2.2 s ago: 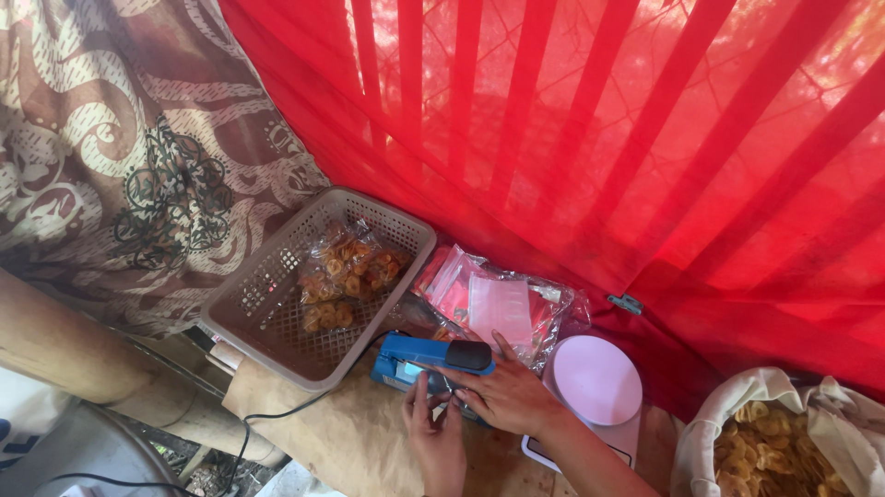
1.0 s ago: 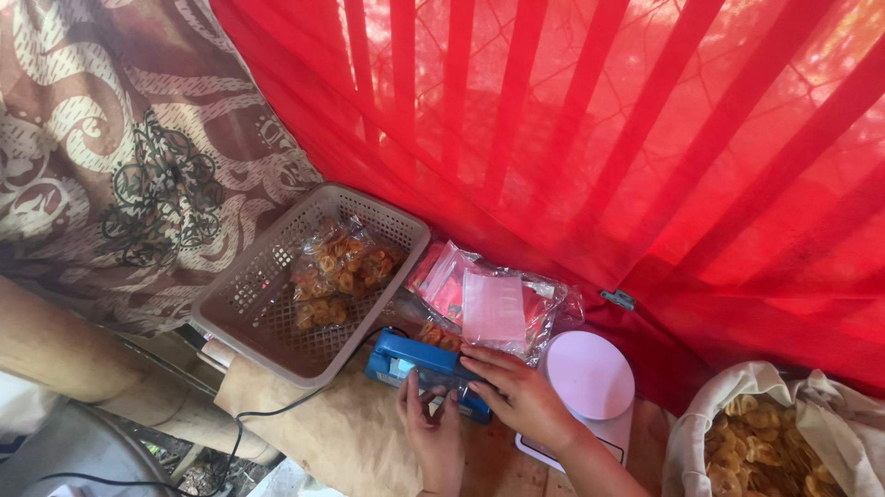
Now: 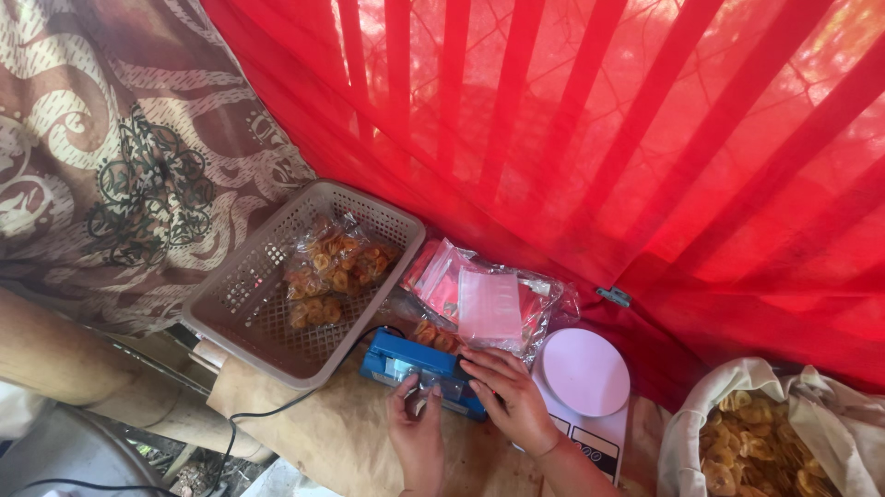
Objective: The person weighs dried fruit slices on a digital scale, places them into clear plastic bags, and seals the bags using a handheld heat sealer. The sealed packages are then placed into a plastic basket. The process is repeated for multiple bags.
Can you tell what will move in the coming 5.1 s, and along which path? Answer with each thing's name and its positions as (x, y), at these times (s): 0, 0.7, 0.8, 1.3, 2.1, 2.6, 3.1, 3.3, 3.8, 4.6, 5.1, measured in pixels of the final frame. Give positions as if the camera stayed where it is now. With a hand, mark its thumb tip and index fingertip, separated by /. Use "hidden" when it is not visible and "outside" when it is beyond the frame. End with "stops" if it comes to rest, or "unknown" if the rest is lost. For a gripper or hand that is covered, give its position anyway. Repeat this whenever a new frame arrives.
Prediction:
blue heat sealer: (419, 370) (421, 374) (420, 373) (416, 373) (417, 373) (420, 369) (420, 367) (423, 368) (427, 364) (443, 366) (443, 366)
clear bag filled with dried fruit slices: (434, 340) (434, 344) (434, 343) (430, 335) (433, 344) (438, 343) (440, 340) (441, 341) (441, 369) (595, 400) (592, 407)
left hand: (436, 390)/(417, 377) (440, 392)/(417, 376) (438, 390)/(415, 373) (440, 389)/(416, 371) (435, 390)/(409, 380) (434, 383)/(441, 386) (437, 378)/(444, 386) (439, 378)/(445, 384) (447, 366)/(454, 375) (577, 382)/(553, 345) (586, 407)/(584, 384)
right hand: (472, 386)/(463, 364) (469, 391)/(461, 363) (469, 390)/(459, 362) (454, 373)/(442, 346) (466, 395)/(458, 368) (467, 389)/(461, 367) (469, 388)/(463, 365) (470, 386)/(465, 363) (467, 373)/(463, 328) (605, 397)/(587, 388) (639, 380)/(619, 383)

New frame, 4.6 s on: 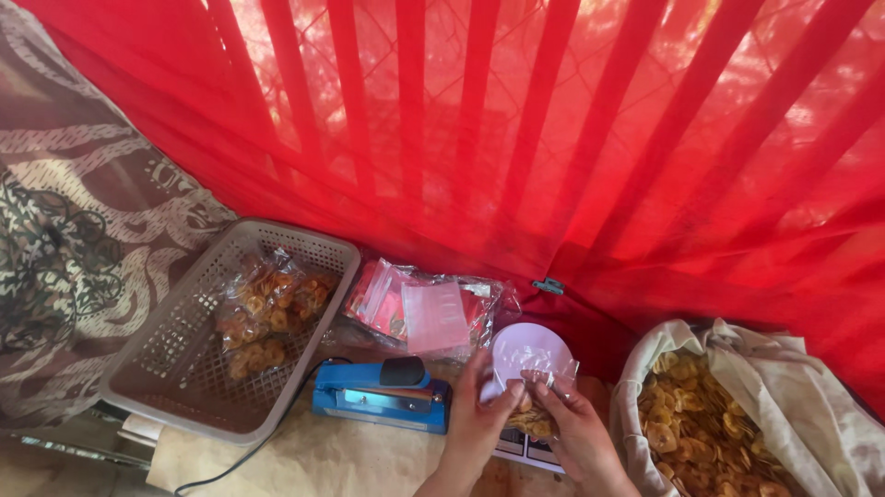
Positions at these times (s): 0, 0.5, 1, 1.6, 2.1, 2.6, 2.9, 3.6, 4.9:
clear bag filled with dried fruit slices: (532, 398) (531, 405) (528, 402) (523, 390) (515, 387) (272, 290) (289, 281) stops
empty clear plastic bag: hidden hidden hidden hidden hidden hidden hidden (467, 368) (579, 421)
left hand: (515, 382)/(490, 350) (528, 404)/(523, 381) (526, 405)/(519, 379) (518, 392)/(515, 378) (508, 390)/(508, 379) (302, 268)/(244, 249) (408, 353)/(402, 323) (499, 424)/(499, 395) (574, 424)/(568, 400)
right hand: (547, 388)/(529, 382) (572, 367)/(556, 373) (578, 372)/(566, 382) (534, 399)/(521, 385) (537, 401)/(525, 384) (500, 391)/(496, 377) (469, 383)/(453, 357) (487, 364)/(479, 356) (604, 437)/(600, 408)

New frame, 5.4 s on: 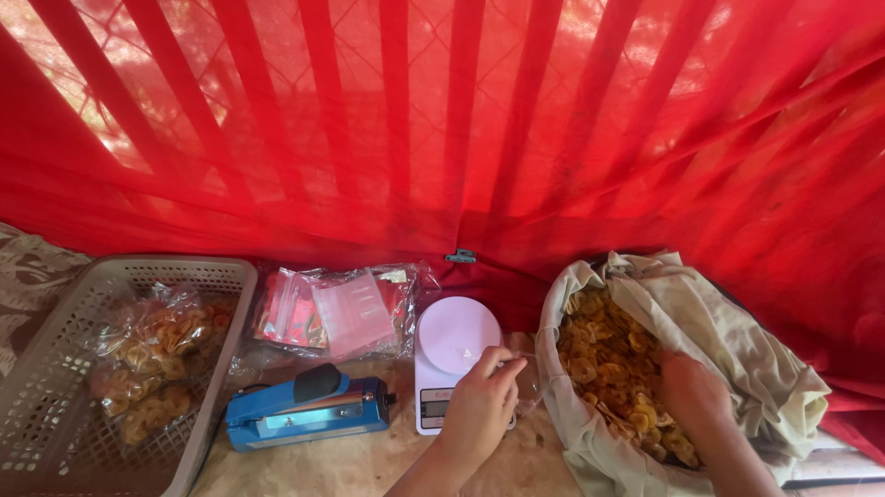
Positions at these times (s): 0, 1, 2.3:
empty clear plastic bag: (526, 382) (543, 370) (541, 369)
left hand: (515, 384)/(523, 361) (532, 371)/(538, 347) (526, 363)/(529, 337)
right hand: (656, 375)/(655, 356) (583, 365)/(580, 343) (602, 345)/(600, 336)

